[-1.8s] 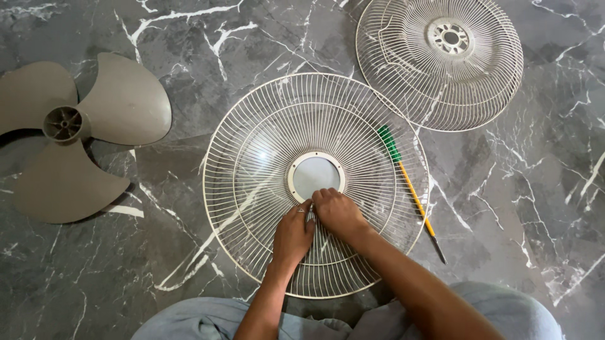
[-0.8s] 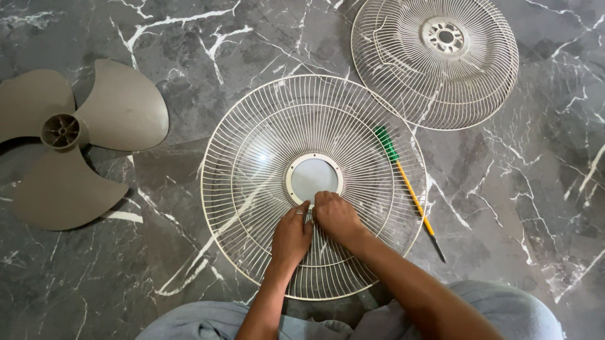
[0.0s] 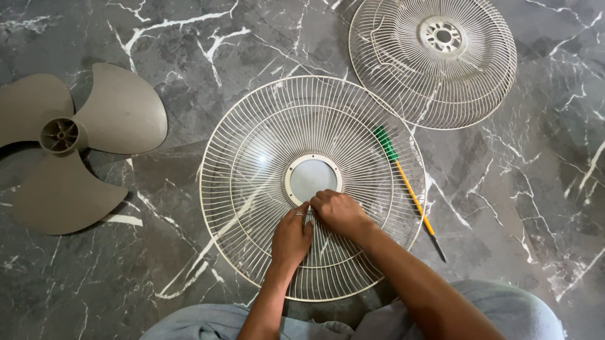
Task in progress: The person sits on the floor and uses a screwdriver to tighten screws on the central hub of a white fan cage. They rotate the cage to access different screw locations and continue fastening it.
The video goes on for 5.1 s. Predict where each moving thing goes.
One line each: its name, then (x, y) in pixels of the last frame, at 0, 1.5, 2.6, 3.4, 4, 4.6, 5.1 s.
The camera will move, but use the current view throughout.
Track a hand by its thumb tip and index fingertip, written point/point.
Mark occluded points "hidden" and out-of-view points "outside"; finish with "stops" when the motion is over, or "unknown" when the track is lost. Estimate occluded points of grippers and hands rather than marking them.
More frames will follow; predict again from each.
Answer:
left hand: (308, 223)/(306, 201) (283, 204)/(284, 189) (302, 214)/(304, 204) (290, 212)/(290, 198) (303, 215)/(302, 205) (315, 221)/(317, 209) (309, 217)/(309, 210)
right hand: (321, 210)/(316, 203) (324, 203)/(324, 200) (309, 215)/(308, 207) (326, 193)/(325, 191) (322, 196)/(323, 191) (321, 201)/(320, 196) (323, 203)/(326, 201)

